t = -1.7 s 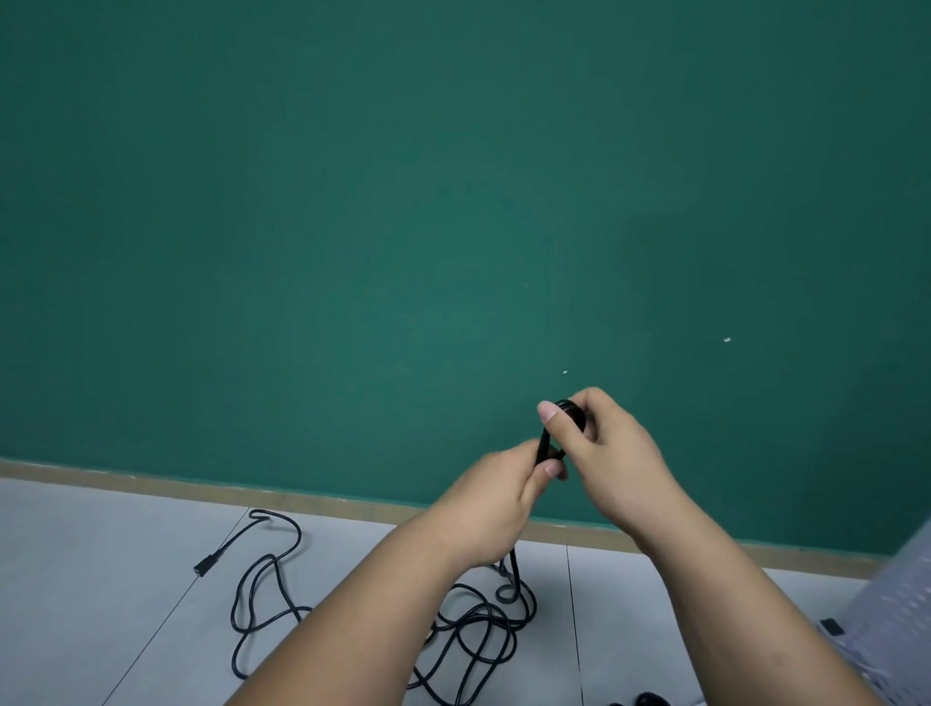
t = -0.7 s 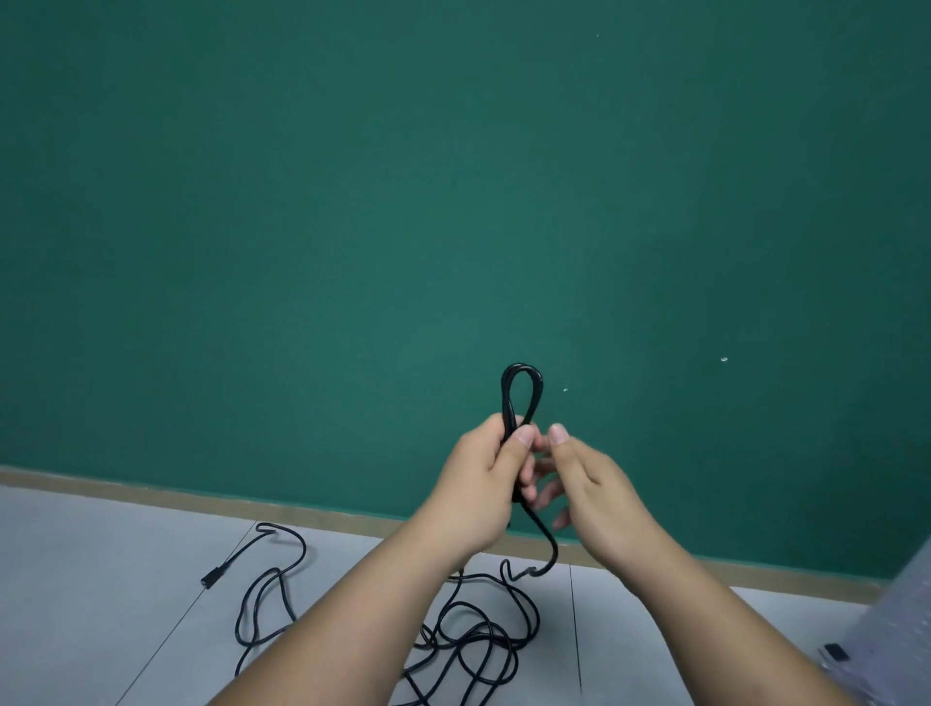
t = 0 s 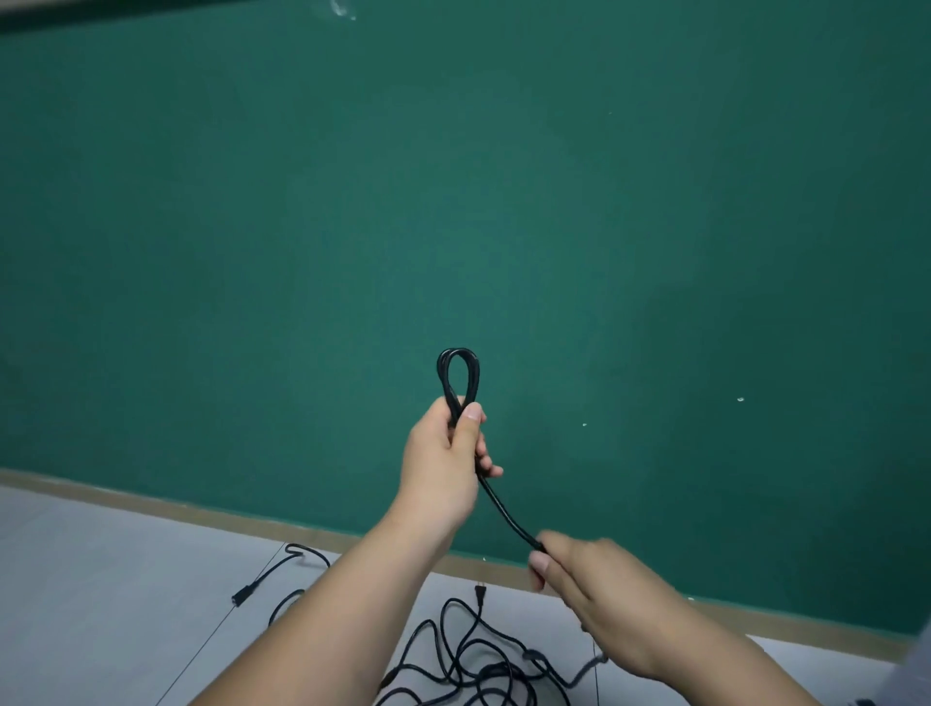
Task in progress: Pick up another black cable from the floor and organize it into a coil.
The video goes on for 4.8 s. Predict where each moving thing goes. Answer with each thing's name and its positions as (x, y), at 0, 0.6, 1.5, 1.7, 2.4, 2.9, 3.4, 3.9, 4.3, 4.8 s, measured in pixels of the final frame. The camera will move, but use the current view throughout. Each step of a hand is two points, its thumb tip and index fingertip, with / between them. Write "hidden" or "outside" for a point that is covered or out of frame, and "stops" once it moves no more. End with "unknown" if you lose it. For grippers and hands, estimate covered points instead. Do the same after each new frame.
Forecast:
black power cable: (460, 410) (506, 453) (510, 462) (516, 463) (522, 475) (528, 490) (530, 493) (479, 465) (422, 444) (491, 475)
left hand: (469, 408)/(479, 425) (492, 447)/(515, 472) (497, 458)/(526, 477) (510, 463)/(531, 475) (517, 478)/(535, 493) (532, 494)/(552, 507) (531, 499)/(553, 504) (486, 459)/(500, 448) (424, 435)/(436, 425) (491, 471)/(512, 477)
right hand: (533, 552)/(549, 580) (523, 445)/(537, 429) (551, 439)/(528, 458) (551, 435)/(541, 453) (551, 441)/(547, 441) (550, 441)/(543, 444) (542, 468)/(524, 447) (515, 477)/(495, 483) (505, 557)/(509, 572) (519, 490)/(522, 462)

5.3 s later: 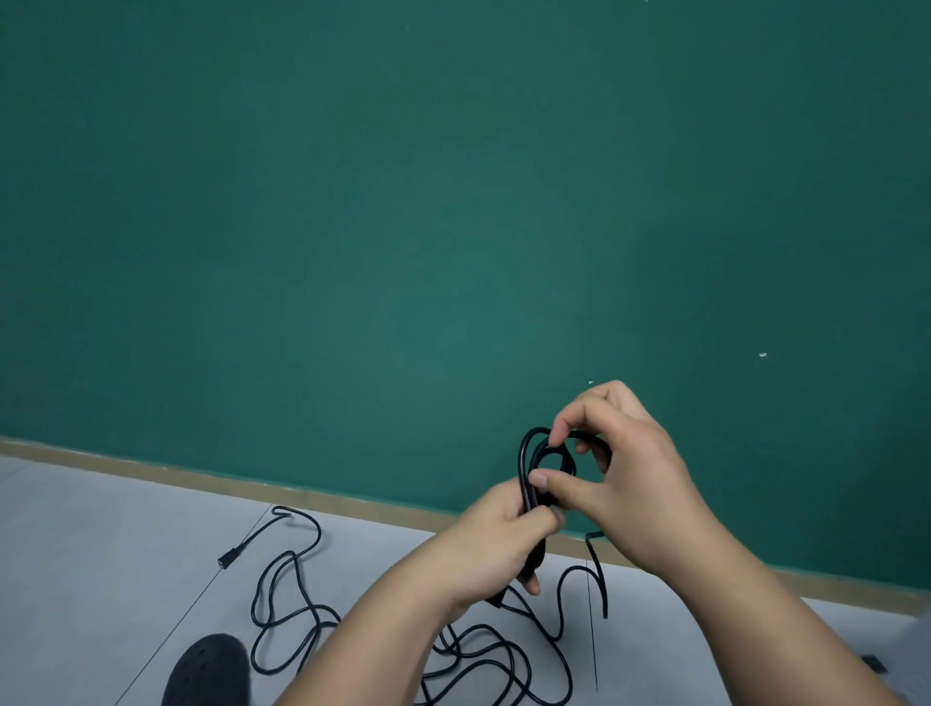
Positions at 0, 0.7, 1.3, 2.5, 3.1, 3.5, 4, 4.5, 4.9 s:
black power cable: (538, 495) (527, 484) (532, 473) (529, 466) (535, 496) (514, 474) (429, 431) (417, 410) (515, 476)
left hand: (562, 514)/(564, 521) (550, 483)/(551, 506) (545, 479)/(558, 487) (541, 470)/(548, 485) (559, 501)/(567, 530) (533, 475)/(533, 501) (430, 404)/(444, 419) (431, 409)/(438, 418) (524, 470)/(538, 498)
right hand: (538, 481)/(559, 449) (530, 459)/(534, 457) (564, 424)/(553, 425) (551, 436)/(529, 408) (540, 442)/(548, 463) (545, 421)/(521, 431) (489, 480)/(475, 510) (527, 512)/(535, 526) (536, 464)/(537, 446)

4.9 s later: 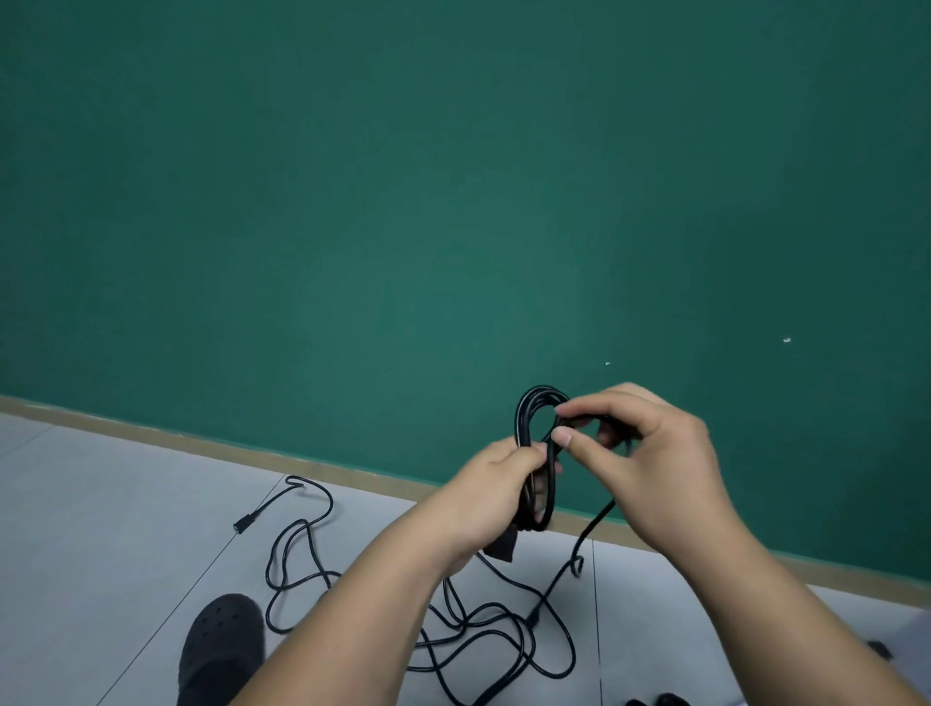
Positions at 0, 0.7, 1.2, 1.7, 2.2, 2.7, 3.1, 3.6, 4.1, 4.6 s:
black power cable: (535, 448) (504, 418) (504, 420) (512, 419) (535, 434) (555, 468) (574, 456) (627, 478) (565, 369) (582, 377)
left hand: (543, 444)/(556, 471) (520, 426)/(528, 429) (520, 423)/(535, 437) (524, 424)/(544, 426) (548, 442)/(560, 454) (573, 485)/(576, 495) (592, 463)/(591, 474) (638, 493)/(638, 509) (580, 365)/(593, 376) (592, 380)/(578, 403)
right hand: (558, 437)/(560, 419) (572, 422)/(570, 414) (543, 408)/(540, 447) (544, 415)/(547, 452) (568, 392)/(563, 386) (578, 393)/(582, 449) (594, 380)/(600, 417) (676, 385)/(666, 438) (635, 410)/(584, 450) (660, 428)/(660, 422)

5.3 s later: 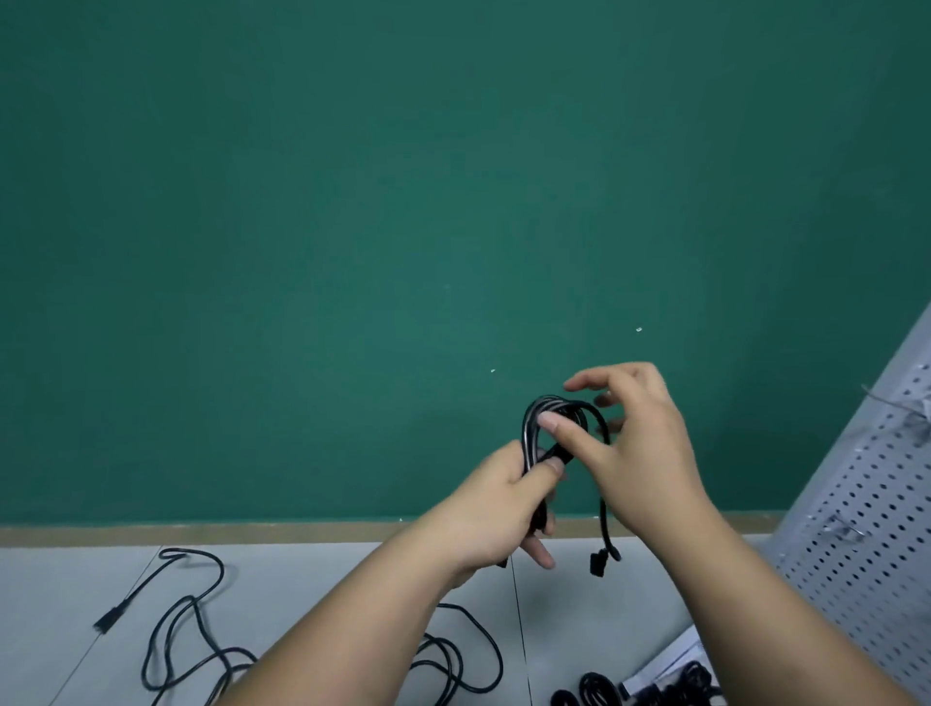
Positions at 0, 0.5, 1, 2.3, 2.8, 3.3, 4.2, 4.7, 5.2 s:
black power cable: (541, 454) (503, 419) (489, 422) (524, 457) (564, 515) (516, 444) (530, 456) (501, 436) (497, 424)
left hand: (558, 459)/(561, 473) (515, 416)/(527, 433) (501, 423)/(520, 425) (539, 452)/(535, 466) (542, 549)/(549, 531) (520, 451)/(511, 449) (537, 494)/(527, 472) (528, 442)/(516, 431) (525, 431)/(513, 417)
right hand: (546, 418)/(565, 394) (576, 422)/(555, 421) (516, 448)/(510, 453) (566, 445)/(556, 430) (559, 475)/(552, 470) (552, 453)/(556, 477) (559, 478)/(554, 486) (534, 441)/(527, 426) (510, 424)/(510, 433)

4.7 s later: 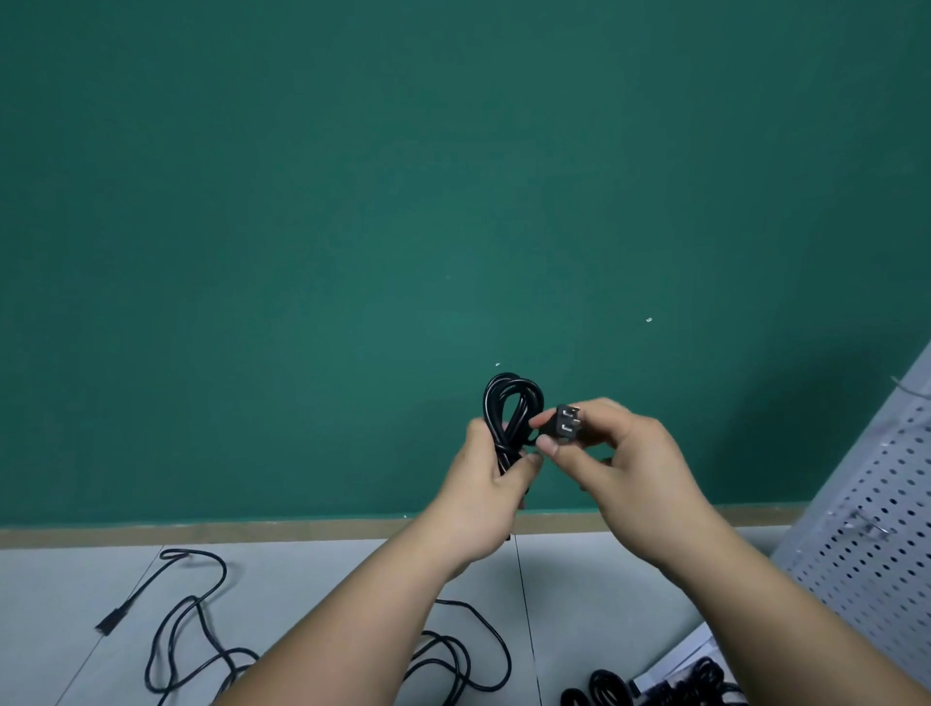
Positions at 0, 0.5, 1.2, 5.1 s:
black power cable: (509, 437) (505, 424) (485, 401) (522, 407)
left hand: (537, 442)/(524, 430) (535, 431)/(521, 416) (513, 410)/(493, 400) (526, 413)/(521, 407)
right hand: (545, 442)/(537, 426) (520, 425)/(519, 434) (517, 416)/(517, 450) (564, 414)/(529, 399)

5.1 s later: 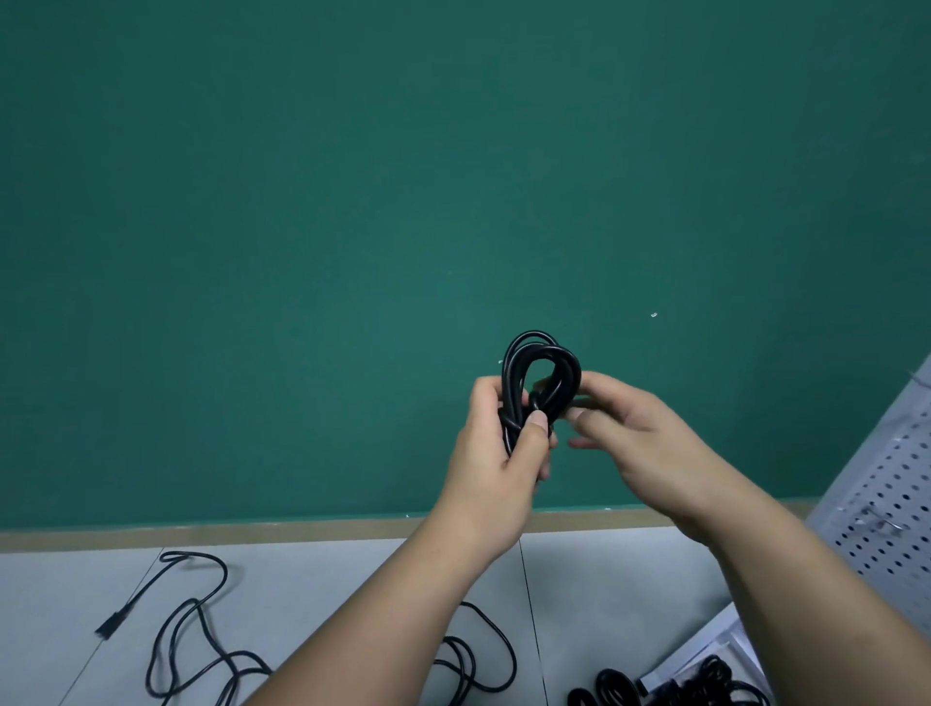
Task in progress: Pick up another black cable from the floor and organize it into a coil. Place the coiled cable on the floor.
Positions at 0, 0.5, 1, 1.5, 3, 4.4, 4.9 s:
black power cable: (529, 405) (491, 407) (499, 424) (498, 419) (597, 494) outside outside
left hand: (534, 411)/(529, 404) (472, 388)/(490, 403) (485, 394)/(506, 413) (524, 419)/(514, 410) (592, 510)/(584, 485) outside outside
right hand: (573, 411)/(537, 396) (510, 419)/(521, 447) (515, 441)/(522, 462) (521, 458)/(506, 463) (597, 445)/(603, 439) outside outside

